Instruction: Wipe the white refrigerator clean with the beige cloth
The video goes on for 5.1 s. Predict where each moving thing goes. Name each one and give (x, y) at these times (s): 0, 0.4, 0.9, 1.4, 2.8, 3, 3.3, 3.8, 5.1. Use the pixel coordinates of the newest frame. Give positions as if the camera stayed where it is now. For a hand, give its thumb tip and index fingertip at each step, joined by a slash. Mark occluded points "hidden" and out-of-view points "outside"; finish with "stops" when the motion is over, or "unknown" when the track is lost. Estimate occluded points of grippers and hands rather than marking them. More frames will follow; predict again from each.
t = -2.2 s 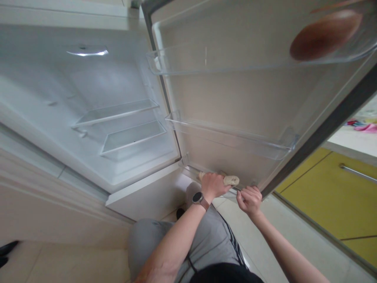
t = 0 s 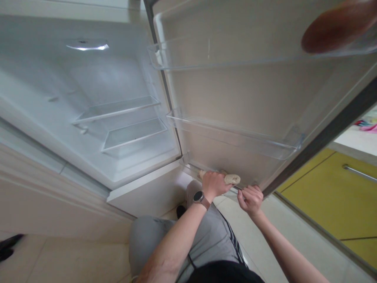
beige cloth: (227, 178) (228, 178) (228, 178) (228, 178) (228, 179) (228, 179) (228, 179) (228, 179) (165, 174)
left hand: (234, 183)/(225, 180) (235, 183)/(225, 180) (234, 183)/(225, 181) (234, 184)/(225, 181) (233, 183)/(225, 180) (233, 184)/(225, 180) (232, 184)/(225, 181) (232, 184)/(225, 181) (148, 175)/(154, 169)

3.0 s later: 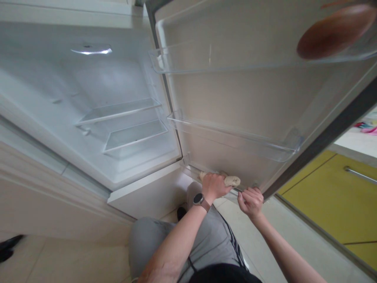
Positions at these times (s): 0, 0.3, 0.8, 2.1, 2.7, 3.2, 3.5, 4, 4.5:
beige cloth: (228, 181) (228, 180) (228, 181) (165, 176) (178, 169) (213, 193) (214, 192) (187, 177) (230, 206)
left hand: (233, 186)/(225, 182) (232, 186)/(225, 182) (232, 186)/(225, 183) (148, 176)/(154, 171) (174, 166)/(180, 163) (202, 185)/(212, 185) (203, 182)/(212, 183) (181, 171)/(187, 168) (221, 193)/(233, 198)

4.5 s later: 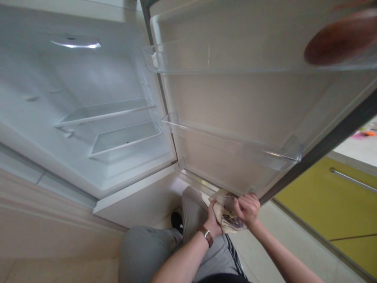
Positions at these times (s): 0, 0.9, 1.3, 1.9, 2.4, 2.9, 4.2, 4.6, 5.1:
beige cloth: (227, 211) (215, 189) (211, 180) (212, 179) (198, 173) stops

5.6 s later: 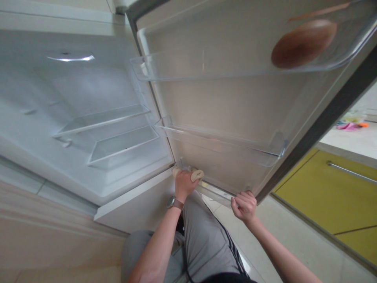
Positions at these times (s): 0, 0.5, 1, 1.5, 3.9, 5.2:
beige cloth: (194, 175) (195, 174) (194, 173) (196, 173) (233, 201) (237, 198)
left hand: (198, 178)/(195, 179) (198, 178)/(195, 179) (199, 178)/(195, 179) (200, 178)/(196, 178) (244, 200)/(235, 201) (244, 197)/(232, 196)
right hand: (232, 197)/(239, 208) (233, 197)/(239, 208) (233, 197)/(240, 208) (234, 194)/(241, 205) (254, 181)/(285, 173) unknown

